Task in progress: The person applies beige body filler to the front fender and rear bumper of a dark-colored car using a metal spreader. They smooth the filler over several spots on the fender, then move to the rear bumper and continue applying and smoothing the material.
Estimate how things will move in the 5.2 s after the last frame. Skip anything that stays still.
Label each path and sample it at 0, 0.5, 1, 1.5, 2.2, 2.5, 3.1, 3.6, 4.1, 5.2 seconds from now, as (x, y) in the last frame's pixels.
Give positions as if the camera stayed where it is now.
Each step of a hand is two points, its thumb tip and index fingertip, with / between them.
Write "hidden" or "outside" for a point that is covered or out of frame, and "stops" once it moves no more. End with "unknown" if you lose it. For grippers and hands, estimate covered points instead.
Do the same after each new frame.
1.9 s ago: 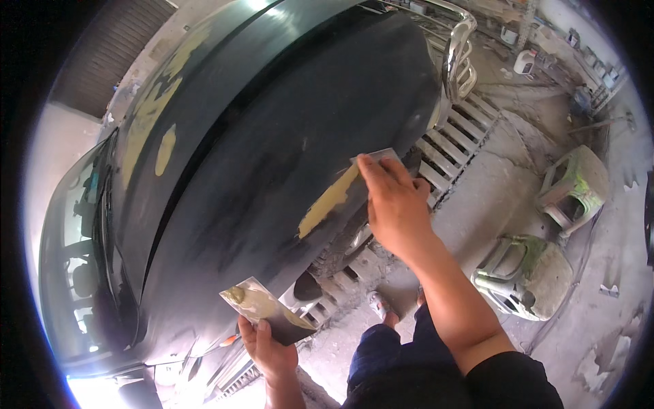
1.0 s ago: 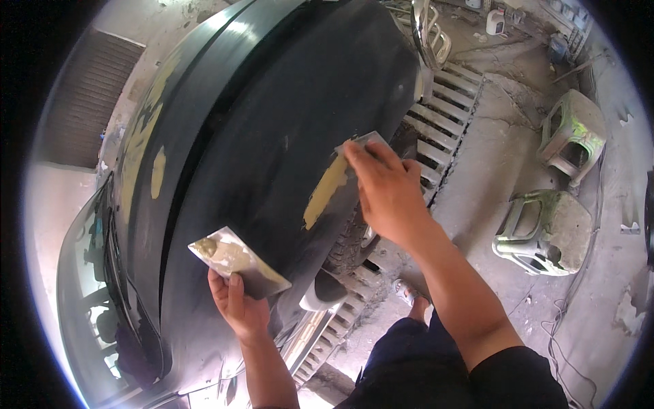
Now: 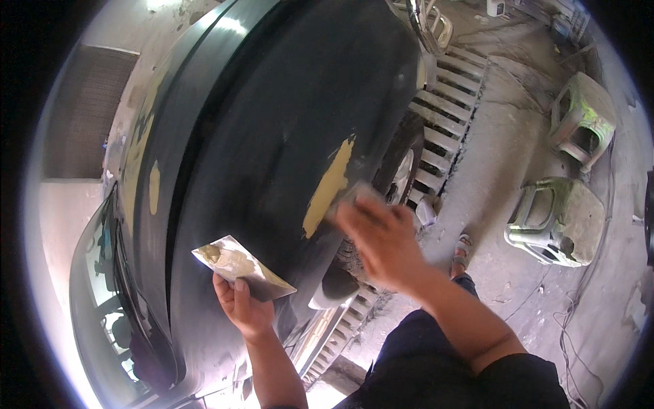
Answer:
large metal plate loaded with beige filler: (243, 269) (242, 269) (245, 264) (296, 286) (349, 298) (435, 262) (494, 243) (472, 237) (493, 228) (470, 162)
small metal filler spreader: (358, 207) (369, 189) (356, 262) (419, 285) (410, 321) (470, 294) (508, 277) (496, 269) (510, 262) (520, 199)
left hand: (240, 282)/(220, 257) (239, 283)/(219, 258) (244, 281)/(226, 256) (293, 305)/(278, 276) (345, 315)/(331, 287) (349, 290)/(328, 257) (375, 174)/(370, 123) (333, 267)/(333, 226) (373, 160)/(368, 110) (471, 201)/(465, 174)
right hand: (363, 247)/(341, 216) (377, 218)/(355, 189) (362, 279)/(350, 242) (423, 303)/(416, 263) (414, 326)/(434, 269) (476, 299)/(498, 249) (520, 281)/(535, 246) (504, 273)/(520, 234) (520, 265)/(534, 232) (527, 201)/(529, 145)

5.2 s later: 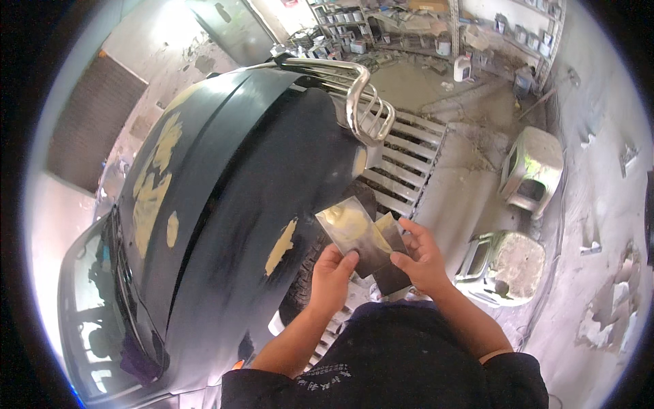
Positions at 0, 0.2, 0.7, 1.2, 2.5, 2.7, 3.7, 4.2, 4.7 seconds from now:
large metal plate loaded with beige filler: (354, 235) (319, 228) (319, 233) (338, 236) (322, 248) (272, 217) (278, 136) stops
small metal filler spreader: (389, 255) (393, 230) (380, 242) (385, 232) (347, 227) (361, 222) (344, 181) (339, 185) (343, 178)
left hand: (355, 257)/(353, 241) (322, 247)/(317, 238) (329, 259)/(319, 227) (341, 269)/(347, 243) (317, 263)/(315, 241) (270, 234)/(263, 217) (271, 139)/(270, 120) stops
right hand: (393, 256)/(400, 220) (403, 233)/(413, 200) (389, 243)/(392, 196) (401, 234)/(401, 180) (354, 256)/(332, 238) (360, 243)/(357, 211) (342, 202)/(333, 179) (337, 206)/(327, 187) (341, 199)/(334, 177)

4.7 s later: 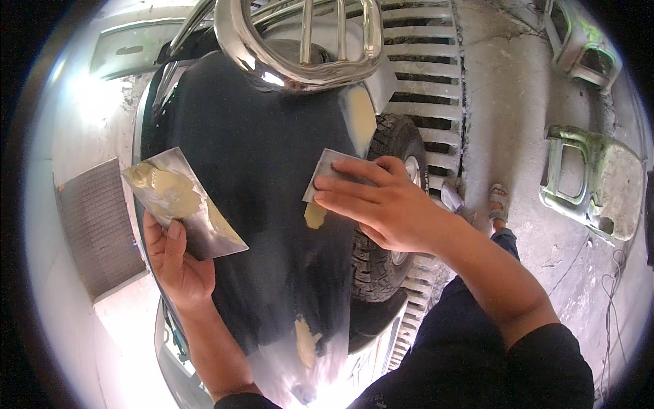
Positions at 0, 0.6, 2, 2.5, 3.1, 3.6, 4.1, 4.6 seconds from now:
large metal plate loaded with beige filler: (185, 204) (186, 201) (192, 201) (191, 204) (223, 212) (237, 225) (225, 210) (231, 212)
small metal filler spreader: (341, 181) (343, 213) (338, 199) (357, 193) (353, 226) (336, 226) (352, 208) (346, 168)
left hand: (174, 229)/(157, 193) (173, 225)/(163, 192) (181, 222)/(169, 190) (178, 224)/(171, 193) (213, 237)/(201, 202) (224, 248)/(212, 206) (210, 235)/(198, 196) (217, 236)/(201, 198)
right hand: (359, 219)/(321, 199) (361, 238)/(339, 196) (364, 233)/(344, 185) (366, 231)/(340, 188) (364, 257)/(345, 193) (355, 265)/(323, 232) (364, 234)/(340, 192) (365, 189)/(338, 148)

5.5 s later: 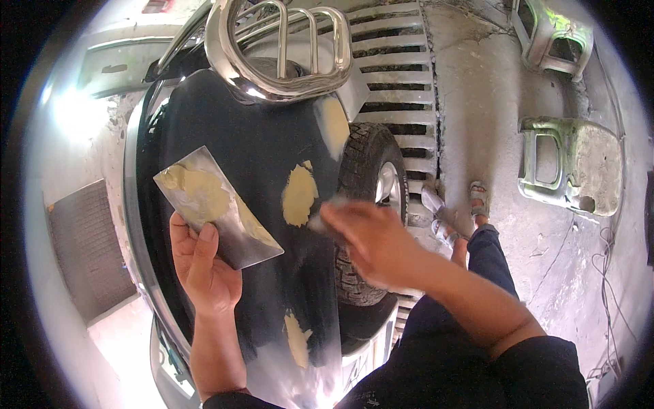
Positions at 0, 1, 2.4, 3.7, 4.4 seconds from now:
large metal plate loaded with beige filler: (217, 209) (234, 213) (241, 197) (228, 199) (234, 196)
small metal filler spreader: (333, 223) (322, 215) (368, 119) (335, 134) (337, 111)
left hand: (206, 231)/(194, 199) (237, 238)/(213, 200) (231, 214)/(219, 176) (220, 216)/(193, 168) (225, 219)/(204, 166)
right hand: (353, 247)/(327, 211) (349, 253)/(302, 223) (379, 133)/(360, 107) (358, 150)/(327, 132) (354, 126)/(329, 104)

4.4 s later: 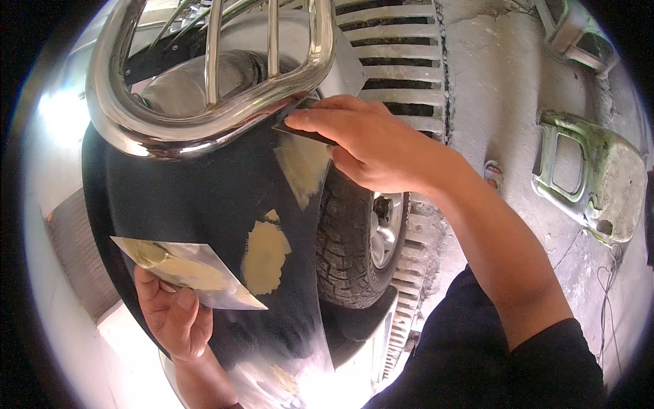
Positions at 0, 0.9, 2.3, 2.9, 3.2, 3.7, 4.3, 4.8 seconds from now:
large metal plate loaded with beige filler: (188, 272) (188, 272) (183, 279) (180, 291) (176, 298) stops
small metal filler spreader: (309, 128) (342, 206) (339, 197) (322, 116) (325, 126) (328, 111) (332, 129) (342, 168)
right hand: (335, 146)/(296, 119) (360, 233)/(321, 211) (358, 228)/(328, 205) (338, 134)/(309, 105) (345, 145)/(314, 116) (344, 130)/(315, 101) (347, 150)/(321, 117) (354, 192)/(333, 156)

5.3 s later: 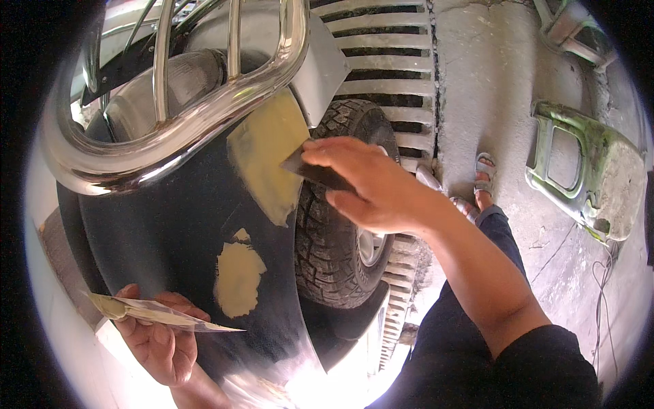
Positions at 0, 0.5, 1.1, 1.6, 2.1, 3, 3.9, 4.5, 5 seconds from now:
large metal plate loaded with beige filler: (160, 313) (162, 313) (164, 310) (161, 306) (160, 302) (159, 300) (157, 300) (158, 307) (161, 311)
small metal filler spreader: (319, 171) (317, 186) (305, 237) (304, 249) (310, 247) (303, 252) (310, 234) (335, 179) (333, 162)
right hand: (335, 197)/(311, 158) (333, 216)/(315, 170) (323, 268)/(304, 225) (323, 280)/(300, 239) (331, 274)/(302, 237) (324, 279)/(295, 251) (328, 259)/(302, 221) (337, 209)/(325, 165) (340, 187)/(328, 144)

